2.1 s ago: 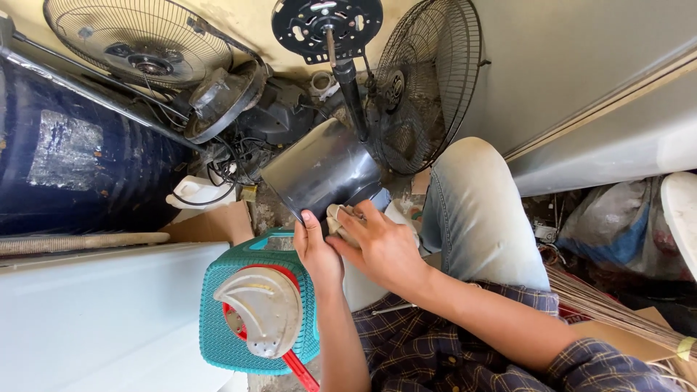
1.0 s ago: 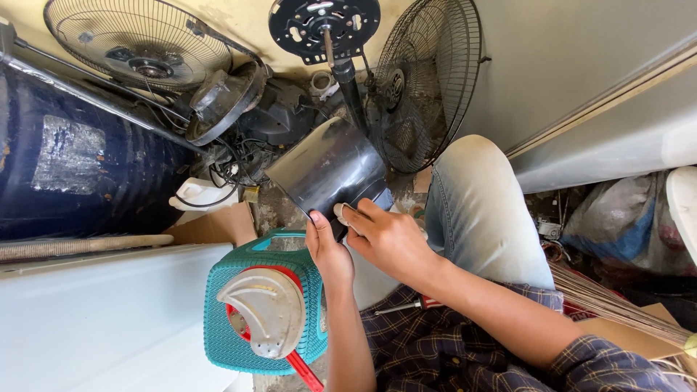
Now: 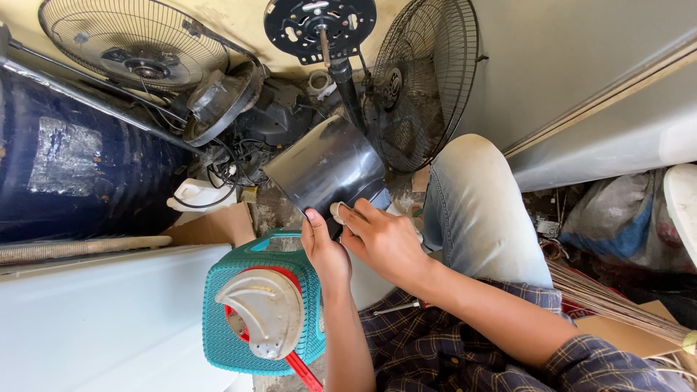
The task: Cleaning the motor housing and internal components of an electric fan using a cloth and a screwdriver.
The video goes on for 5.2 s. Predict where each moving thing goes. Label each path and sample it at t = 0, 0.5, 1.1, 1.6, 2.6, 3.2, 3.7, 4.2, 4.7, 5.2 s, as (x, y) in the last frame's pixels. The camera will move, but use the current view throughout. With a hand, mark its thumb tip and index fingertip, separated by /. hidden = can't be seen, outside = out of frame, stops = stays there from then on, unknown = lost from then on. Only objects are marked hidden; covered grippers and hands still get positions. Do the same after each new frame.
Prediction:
black plastic fan motor housing: (326, 172) (325, 172) (327, 170) (329, 171) (328, 175) (339, 171) (338, 169) (342, 166) (345, 168) (346, 170)
off-white cleaning cloth: (338, 211) (337, 214) (337, 214) (339, 210) (359, 200) (343, 217) (333, 201) (317, 198) (316, 202) (320, 207)
left hand: (303, 221)/(321, 210) (306, 221)/(322, 212) (309, 218)/(324, 209) (309, 217)/(324, 207) (311, 218)/(324, 197) (311, 213)/(328, 199) (334, 220)/(327, 194) (337, 237)/(334, 210) (343, 232)/(313, 205) (348, 234)/(324, 205)
right hand: (350, 222)/(346, 223) (349, 224)/(344, 225) (350, 222)/(349, 227) (352, 220)/(349, 223) (369, 211)/(361, 203) (350, 235)/(344, 219) (351, 214)/(337, 204) (336, 210)/(315, 195) (331, 215)/(319, 202) (334, 220)/(322, 206)

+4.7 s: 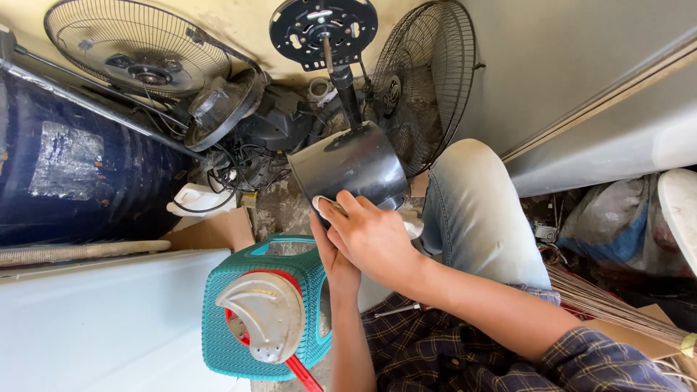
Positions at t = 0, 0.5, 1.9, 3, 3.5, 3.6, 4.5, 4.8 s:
black plastic fan motor housing: (347, 172) (349, 174) (350, 175) (335, 183) (338, 182) (338, 183) (326, 192) (323, 195)
off-white cleaning cloth: (320, 205) (324, 210) (354, 188) (342, 203) (358, 188) (357, 197) (366, 193) (370, 174)
left hand: (345, 235)/(316, 208) (351, 237)/(327, 208) (353, 227)/(346, 200) (340, 219)/(334, 197) (351, 220)/(345, 197) (349, 217)/(344, 194) (320, 223)/(303, 206) (317, 231)/(298, 213)
right hand: (335, 217)/(323, 204) (338, 222)/(326, 209) (367, 211)/(358, 192) (355, 235)/(346, 211) (365, 217)/(363, 191) (361, 225)/(361, 200) (379, 209)/(372, 199) (380, 194)/(368, 182)

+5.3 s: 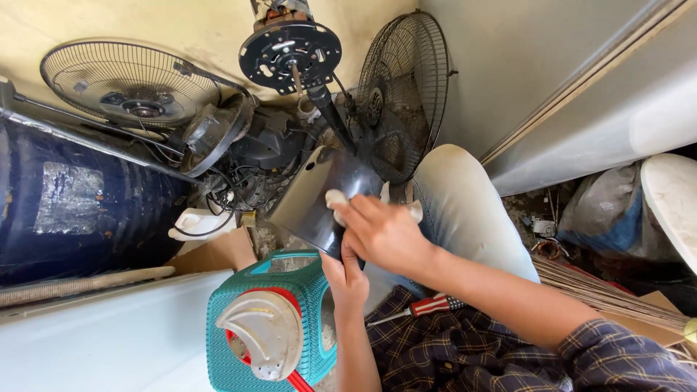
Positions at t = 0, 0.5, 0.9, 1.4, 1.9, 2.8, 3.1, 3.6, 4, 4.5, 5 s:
black plastic fan motor housing: (325, 200) (331, 195) (331, 184) (297, 201) (317, 220) (328, 220) (313, 216) (325, 222) (329, 229) (329, 233) (325, 234)
off-white cleaning cloth: (337, 201) (326, 195) (399, 202) (349, 211) (392, 200) (371, 165) (331, 175) (377, 183) (361, 201) (319, 218) (315, 233)
left hand: (344, 241)/(339, 223) (361, 241)/(355, 215) (351, 232)/(337, 204) (289, 212)/(264, 191) (257, 255)/(250, 208) (301, 222)/(302, 169) (274, 217)/(282, 167) (303, 231)/(312, 169) (302, 236)/(312, 176) (305, 236)/(315, 179) (294, 249)/(308, 187)
right hand: (353, 224)/(338, 210) (339, 210)/(329, 205) (312, 222)/(304, 218) (348, 225)/(339, 212) (369, 188)/(372, 194) (326, 203)/(326, 203) (344, 177)/(348, 175) (340, 226)/(334, 224) (381, 222)/(384, 157) (328, 232)/(323, 232) (310, 247)/(318, 235)

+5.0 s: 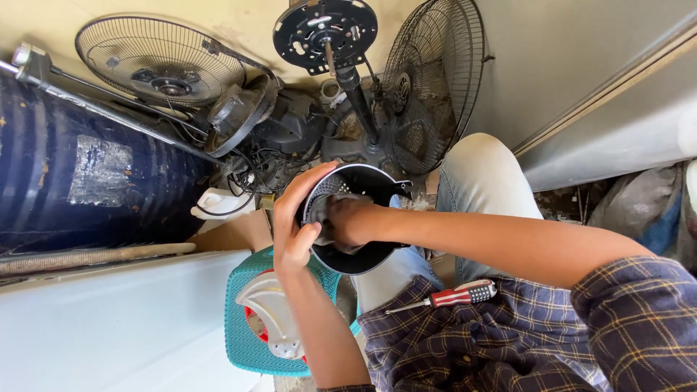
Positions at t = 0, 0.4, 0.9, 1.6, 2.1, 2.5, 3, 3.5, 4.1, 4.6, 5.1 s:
black plastic fan motor housing: (352, 218) (343, 218) (334, 212) (337, 207) (348, 210) (347, 211) (337, 194) (345, 190) (350, 179) (343, 170) (356, 172)
off-white cleaning cloth: (335, 218) (323, 222) (330, 214) (297, 211) (315, 197) (363, 218) (328, 196) (356, 207) (356, 174) (388, 150) (369, 167)
left hand: (320, 231)/(337, 169) (308, 220)/(326, 166) (279, 194)/(320, 160) (279, 180)/(320, 158) (312, 173)/(328, 149) (305, 225)/(303, 182) (313, 211)/(318, 184) (325, 202)/(331, 177) (338, 184)/(344, 154) (322, 177)/(322, 150) (344, 179)/(353, 156)
right hand: (330, 232)/(338, 221) (289, 219)/(313, 195) (315, 211)/(314, 194) (291, 210)/(300, 230) (316, 182)/(332, 203) (357, 206)/(368, 207) (336, 191)/(344, 185) (364, 202)/(378, 201) (367, 173)/(366, 174) (413, 156)/(408, 142) (384, 170)/(379, 153)

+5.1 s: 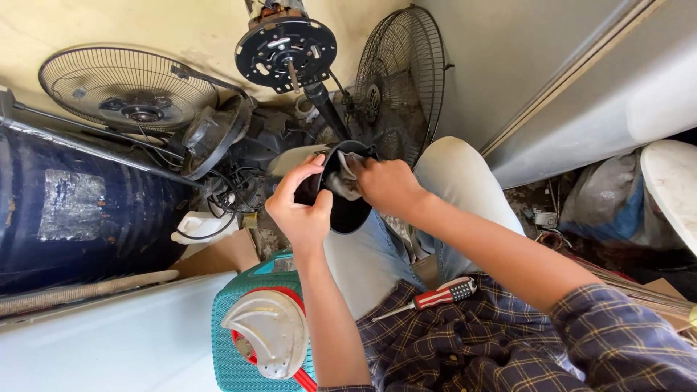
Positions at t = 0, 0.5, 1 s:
off-white cleaning cloth: (345, 179) (404, 185) (403, 204)
left hand: (319, 193)/(326, 171) (315, 197)/(326, 175) (312, 195)/(300, 165)
right hand: (360, 181)/(354, 165) (392, 161)/(409, 156) (373, 164)/(372, 152)

